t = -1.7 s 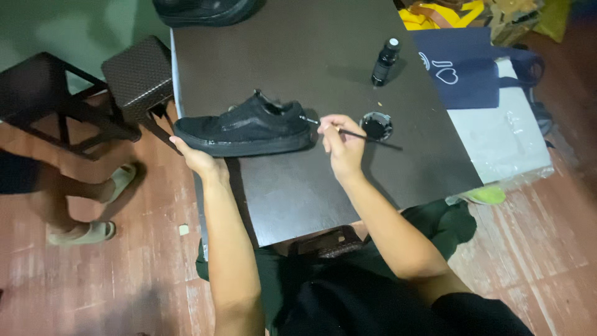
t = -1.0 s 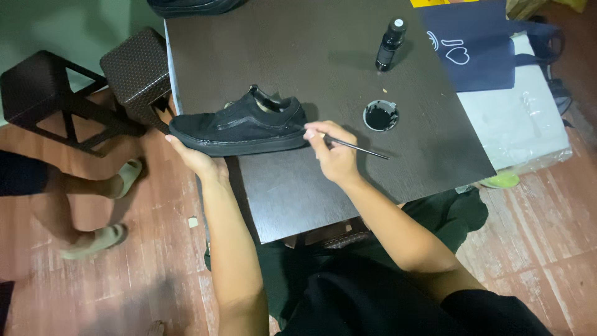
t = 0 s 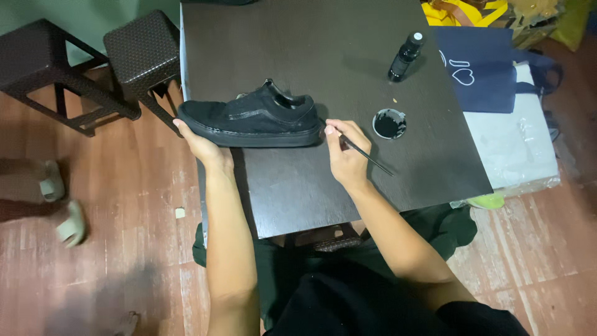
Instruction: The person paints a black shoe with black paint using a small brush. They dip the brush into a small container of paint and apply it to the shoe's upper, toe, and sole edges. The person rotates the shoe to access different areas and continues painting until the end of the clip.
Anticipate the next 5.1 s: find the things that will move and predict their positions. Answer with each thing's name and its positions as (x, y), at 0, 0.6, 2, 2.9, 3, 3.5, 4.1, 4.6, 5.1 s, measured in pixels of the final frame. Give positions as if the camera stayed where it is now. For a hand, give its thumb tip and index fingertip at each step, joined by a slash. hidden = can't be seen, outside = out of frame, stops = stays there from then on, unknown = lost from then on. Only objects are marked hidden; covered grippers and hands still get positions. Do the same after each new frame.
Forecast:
thin black paintbrush: (354, 147) (347, 160) (349, 141) (345, 147) (350, 144) (349, 151) (342, 144) (356, 134) (346, 136)
right hand: (330, 127)/(325, 123) (322, 132)/(318, 128) (327, 130)/(323, 125) (316, 134)/(311, 132) (322, 132)/(317, 128) (325, 131)/(320, 127) (322, 130)/(318, 127) (333, 120)/(328, 114) (318, 120)/(312, 114)

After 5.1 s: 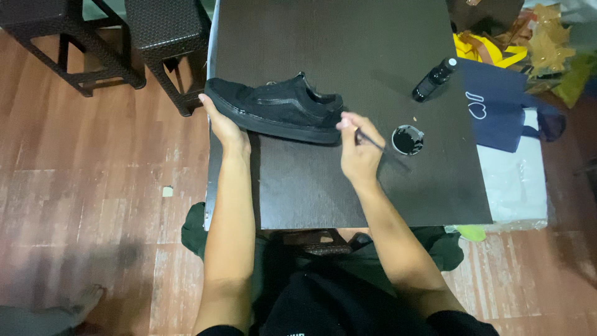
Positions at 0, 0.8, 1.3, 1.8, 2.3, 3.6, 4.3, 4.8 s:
thin black paintbrush: (371, 141) (378, 128) (461, 145) (462, 140) (471, 162) (393, 144) (395, 149) (393, 160)
left hand: (202, 84)/(218, 83) (201, 90)/(219, 84) (206, 88)/(225, 75) (213, 84)/(235, 76) stops
right hand: (346, 120)/(343, 114) (358, 114)/(350, 109) (434, 129)/(426, 128) (432, 132)/(426, 136) (446, 152)/(441, 151) (353, 141)/(347, 147) (367, 136)/(359, 136) (362, 143)/(353, 144)

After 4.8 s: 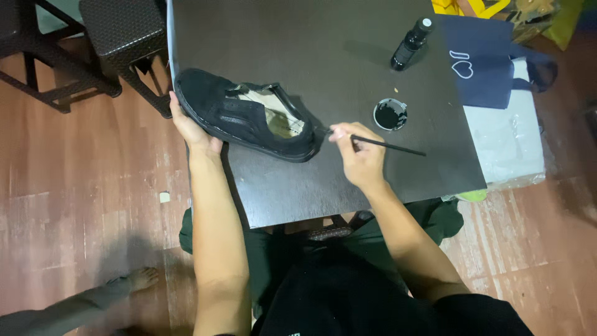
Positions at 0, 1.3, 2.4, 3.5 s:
thin black paintbrush: (372, 142) (348, 171) (370, 152) (337, 132)
right hand: (338, 129)/(329, 130) (318, 150)/(313, 154) (344, 138)/(335, 134) (316, 125)/(313, 133)

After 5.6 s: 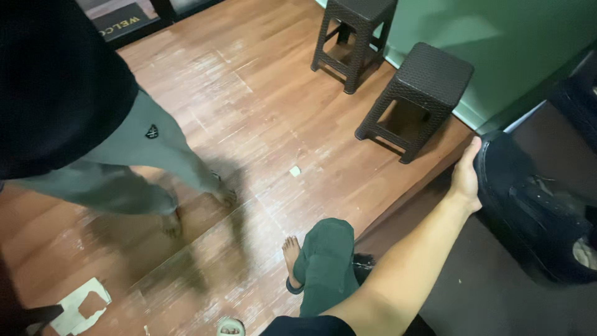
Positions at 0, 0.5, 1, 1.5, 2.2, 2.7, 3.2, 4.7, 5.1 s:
black canvas shoe: (535, 207) (534, 198) (463, 179) (268, 209) (231, 246) (287, 252) (272, 281) (291, 294) (283, 299)
thin black paintbrush: hidden hidden hidden (473, 257) (482, 272) outside (566, 306) (549, 302) outside
left hand: (476, 139)/(494, 141) (472, 129)/(494, 132) (357, 129)/(386, 122) (147, 220)/(177, 187) (83, 289)/(115, 240) (162, 266)/(205, 206) (136, 288)/(176, 231) (137, 281)/(173, 233) (127, 289)/(163, 242)

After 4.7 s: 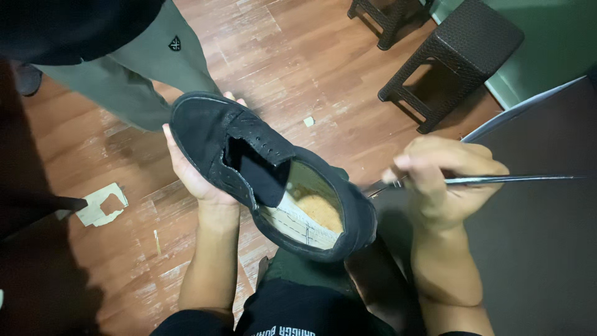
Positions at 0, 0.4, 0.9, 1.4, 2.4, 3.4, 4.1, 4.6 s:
black canvas shoe: (272, 177) (265, 180) (247, 190) (227, 230) (235, 236) (225, 234) (238, 226) (268, 232)
thin black paintbrush: (471, 180) (458, 198) (408, 189) (388, 236) (394, 218) (402, 252) outside outside
left hand: (149, 128)/(181, 98) (140, 132)/(172, 103) (106, 162)/(133, 131) (72, 239)/(93, 202) (87, 244)/(107, 214) (114, 225)/(138, 209) (108, 237)/(132, 220) (159, 231)/(184, 206)
right hand: (412, 153)/(397, 166) (412, 180)/(395, 189) (384, 166)/(369, 170) (349, 243)/(346, 239) (355, 220)/(356, 221) (342, 245)/(343, 251) (313, 309)/(313, 294) (317, 299)/(313, 290)

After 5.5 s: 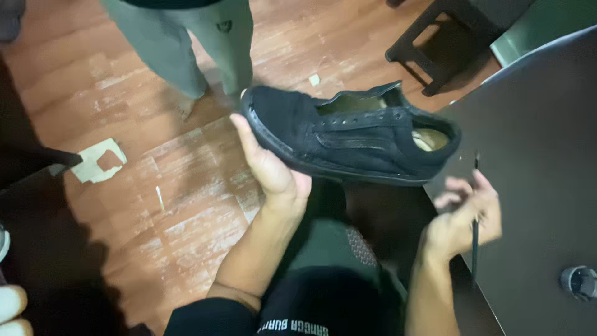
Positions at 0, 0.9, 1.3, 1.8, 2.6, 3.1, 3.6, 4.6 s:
black canvas shoe: (350, 136) (429, 156) (370, 137) (333, 135) (331, 132) (336, 132) (354, 142) (366, 145)
thin black paintbrush: (476, 220) (530, 238) (502, 202) (456, 226) (471, 218) (472, 224) (473, 248) (490, 237)
left hand: (235, 120)/(265, 95) (374, 210)/(360, 167) (337, 168)/(317, 126) (335, 170)/(329, 150) (320, 159)/(310, 151) (326, 158)/(311, 141) (348, 174)/(323, 146) (368, 181)/(331, 146)
right hand: (486, 194)/(474, 175) (566, 192)/(544, 154) (508, 163)/(512, 138) (425, 176)/(416, 166) (445, 172)/(437, 161) (446, 178)/(439, 161) (449, 198)/(441, 185) (463, 191)/(454, 181)

